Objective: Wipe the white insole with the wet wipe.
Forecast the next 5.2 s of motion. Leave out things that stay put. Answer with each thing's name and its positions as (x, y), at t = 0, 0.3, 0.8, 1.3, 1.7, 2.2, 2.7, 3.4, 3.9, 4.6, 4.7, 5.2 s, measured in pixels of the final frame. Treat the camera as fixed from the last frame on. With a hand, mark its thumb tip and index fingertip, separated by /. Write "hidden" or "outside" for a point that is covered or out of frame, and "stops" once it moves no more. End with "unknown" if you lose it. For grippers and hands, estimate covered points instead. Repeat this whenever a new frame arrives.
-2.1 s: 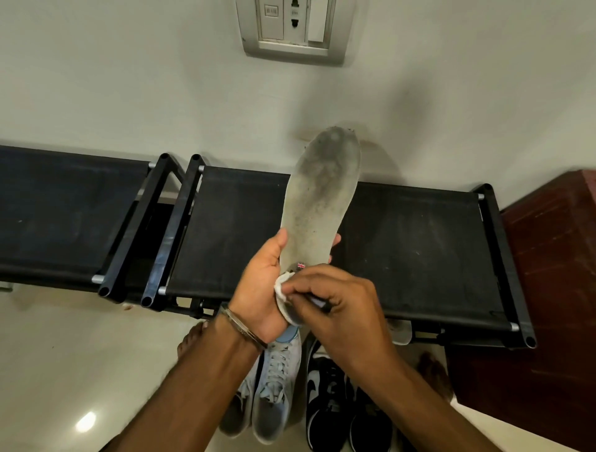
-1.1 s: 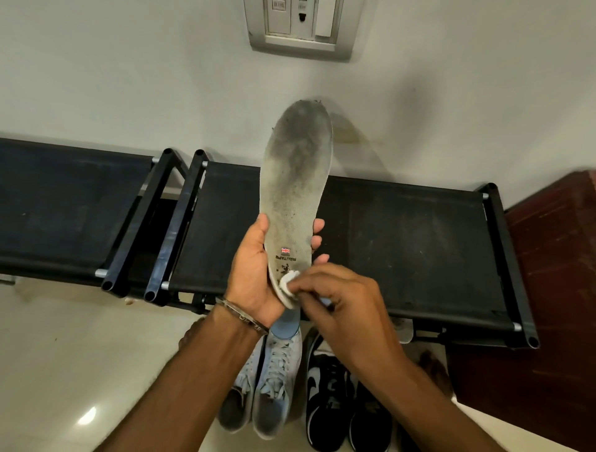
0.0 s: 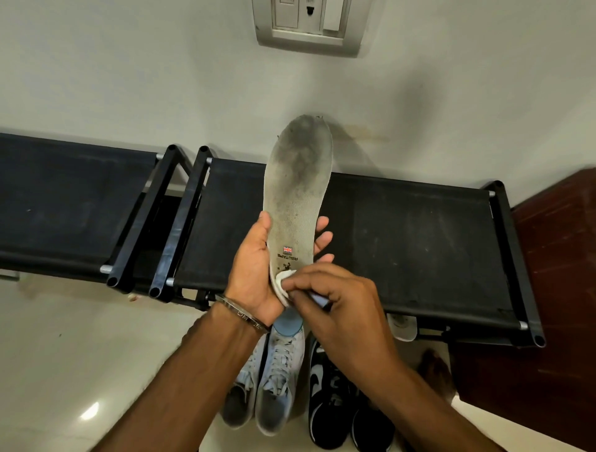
white insole with dark stained toe: (294, 210) (328, 236) (334, 233) (311, 250) (335, 279) (342, 282) (339, 283) (313, 250) (313, 250) (328, 282) (307, 284) (333, 300)
white wet wipe: (283, 281) (325, 247) (310, 260) (289, 273) (339, 237) (372, 226) (367, 225) (294, 280) (292, 281) (339, 243) (313, 259) (379, 219)
left hand: (266, 214)/(311, 217) (304, 234)/(343, 241) (309, 236)/(350, 243) (297, 219)/(343, 239) (328, 243)/(367, 256) (333, 245)/(366, 258) (334, 245)/(366, 259) (294, 218)/(336, 236) (290, 217)/(330, 236) (314, 223)/(353, 240) (304, 215)/(344, 237) (332, 242)/(371, 258)
right hand: (298, 288)/(289, 278) (333, 258)/(325, 249) (326, 267)/(320, 259) (302, 279)/(295, 270) (345, 248)/(341, 238) (376, 235)/(372, 227) (373, 236)/(368, 228) (309, 288)/(300, 278) (301, 294)/(292, 284) (341, 254)/(336, 245) (321, 268)/(314, 256) (382, 232)/(378, 221)

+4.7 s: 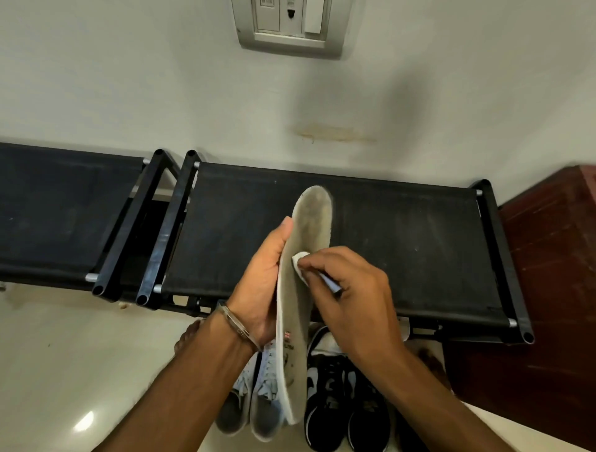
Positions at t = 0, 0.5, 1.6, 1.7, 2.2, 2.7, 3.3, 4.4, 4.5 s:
white insole with dark stained toe: (296, 287) (322, 303) (286, 292) (284, 295) (307, 280) (301, 243) (311, 201) (300, 204) (297, 209)
white wet wipe: (301, 262) (367, 220) (323, 254) (306, 267) (311, 251) (276, 278) (291, 261) (283, 281) (277, 285)
left hand: (291, 218)/(333, 239) (320, 245)/(359, 259) (284, 227)/(326, 244) (281, 224)/(321, 244) (301, 231)/(339, 240) (271, 223)/(318, 236) (283, 229)/(319, 230) (270, 220)/(306, 224) (270, 222)/(303, 223)
right hand: (310, 271)/(302, 259) (370, 233)/(365, 222) (334, 265)/(324, 259) (314, 281)/(302, 273) (318, 265)/(310, 254) (285, 290)/(276, 282) (301, 273)/(289, 263) (297, 290)/(288, 282) (291, 293)/(282, 285)

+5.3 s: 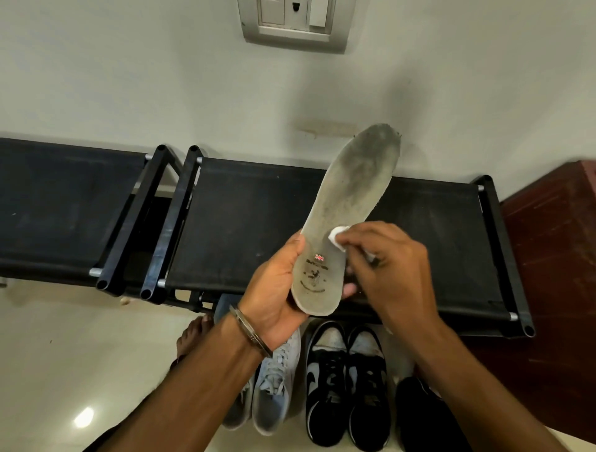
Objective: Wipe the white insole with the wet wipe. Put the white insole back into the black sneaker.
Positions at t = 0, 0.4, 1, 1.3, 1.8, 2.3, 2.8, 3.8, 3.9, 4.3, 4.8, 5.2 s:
white insole with dark stained toe: (338, 216) (322, 231) (329, 245) (337, 256) (307, 230) (306, 243) (300, 286) outside outside (338, 376) (333, 316) (334, 308)
white wet wipe: (338, 235) (306, 255) (316, 246) (358, 224) (276, 288) (350, 278) (338, 325) outside outside (368, 410) (355, 322) (354, 308)
left hand: (304, 238)/(333, 232) (302, 232)/(339, 237) (313, 236)/(348, 239) (317, 241)/(346, 232) (283, 225)/(310, 216) (290, 259)/(295, 233) (286, 306)/(289, 285) outside outside (318, 396)/(322, 385) (312, 307)/(313, 312) (317, 291)/(312, 287)
right hand: (349, 247)/(343, 236) (312, 270)/(302, 259) (320, 260)/(313, 248) (361, 232)/(356, 222) (288, 298)/(275, 291) (355, 277)/(342, 245) (340, 329)/(323, 291) outside outside (380, 418)/(362, 375) (356, 319)/(352, 319) (351, 292)/(351, 297)

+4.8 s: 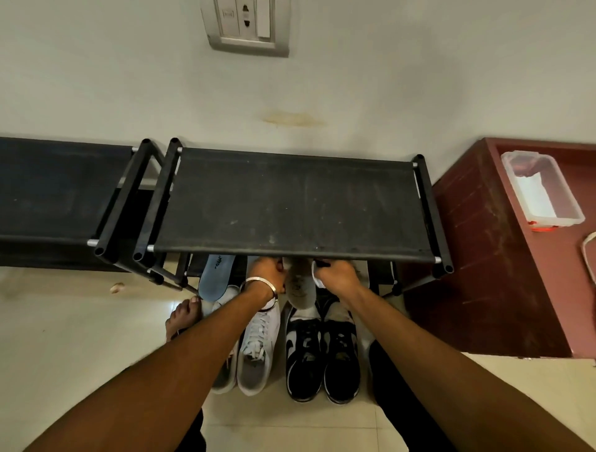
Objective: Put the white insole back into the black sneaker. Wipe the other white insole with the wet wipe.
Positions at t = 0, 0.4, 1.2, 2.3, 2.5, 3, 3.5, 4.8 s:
white insole with light stains: hidden hidden hidden (356, 275) (357, 277) (355, 279) (332, 303) (279, 262)
white wet wipe: (317, 277) (317, 268) (322, 274) (370, 296) (371, 292) (372, 290) (356, 346) (336, 223)
left hand: (283, 271)/(283, 275) (288, 261)/(285, 259) (290, 263)/(287, 264) (344, 282)/(342, 274) (349, 272)/(347, 268) (344, 280)/(343, 267) (324, 331)/(320, 311) (259, 188)/(297, 212)
right hand: (318, 276)/(313, 274) (314, 256)/(314, 258) (323, 261)/(320, 265) (370, 286)/(366, 273) (373, 287)/(364, 272) (373, 291)/(360, 280) (354, 344)/(337, 326) (338, 211)/(326, 205)

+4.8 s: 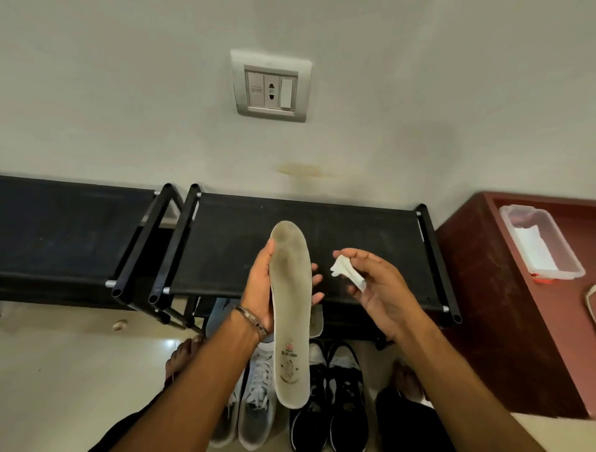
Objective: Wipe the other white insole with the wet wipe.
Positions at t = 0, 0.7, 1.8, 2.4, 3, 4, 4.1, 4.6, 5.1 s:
white insole with light stains: (292, 308) (297, 297) (312, 282) (309, 292) (303, 295) (300, 297) (295, 294) stops
white wet wipe: (347, 271) (336, 256) (313, 243) (312, 256) (346, 234) (300, 245) (299, 248) (314, 241) (323, 241)
left hand: (275, 237)/(309, 259) (289, 239)/(317, 256) (314, 246)/(316, 249) (313, 241)/(316, 254) (302, 254)/(287, 235) (291, 234)/(318, 239) (291, 232)/(321, 242) (292, 236)/(324, 248) (296, 239)/(326, 247)
right hand: (349, 260)/(338, 253) (338, 255)/(332, 238) (319, 250)/(326, 244) (314, 252)/(313, 251) (347, 235)/(353, 227) (305, 259)/(300, 248) (306, 260)/(300, 248) (319, 250)/(317, 238) (308, 254)/(318, 235)

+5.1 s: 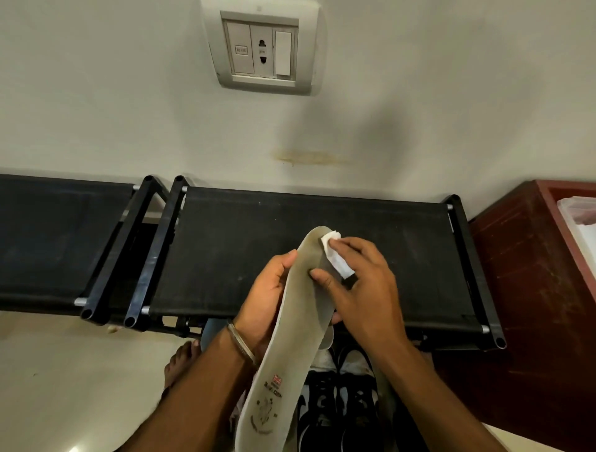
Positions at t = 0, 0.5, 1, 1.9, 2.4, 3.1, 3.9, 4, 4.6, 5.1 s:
white insole with light stains: (298, 331) (296, 332) (320, 340) (321, 339) (314, 340) (302, 338) (296, 337) (295, 336) (305, 341) (309, 343)
white wet wipe: (335, 253) (345, 246) (333, 256) (326, 260) (330, 265) (322, 250) (313, 251) (311, 248) (318, 262) (324, 255)
left hand: (300, 253)/(340, 265) (296, 255)/(327, 269) (302, 268)/(314, 250) (315, 267)/(313, 287) (311, 263)/(316, 276) (304, 264)/(328, 262) (301, 251)/(338, 260) (299, 251)/(335, 260) (308, 262)/(322, 265) (303, 260)/(319, 268)
right hand: (316, 270)/(329, 244) (360, 244)/(352, 238) (347, 250)/(341, 244) (340, 254)/(335, 248) (339, 253)/(334, 250) (314, 279)/(312, 243) (311, 271)/(314, 258) (311, 269)/(310, 256) (323, 266)/(334, 243) (336, 257)/(344, 255)

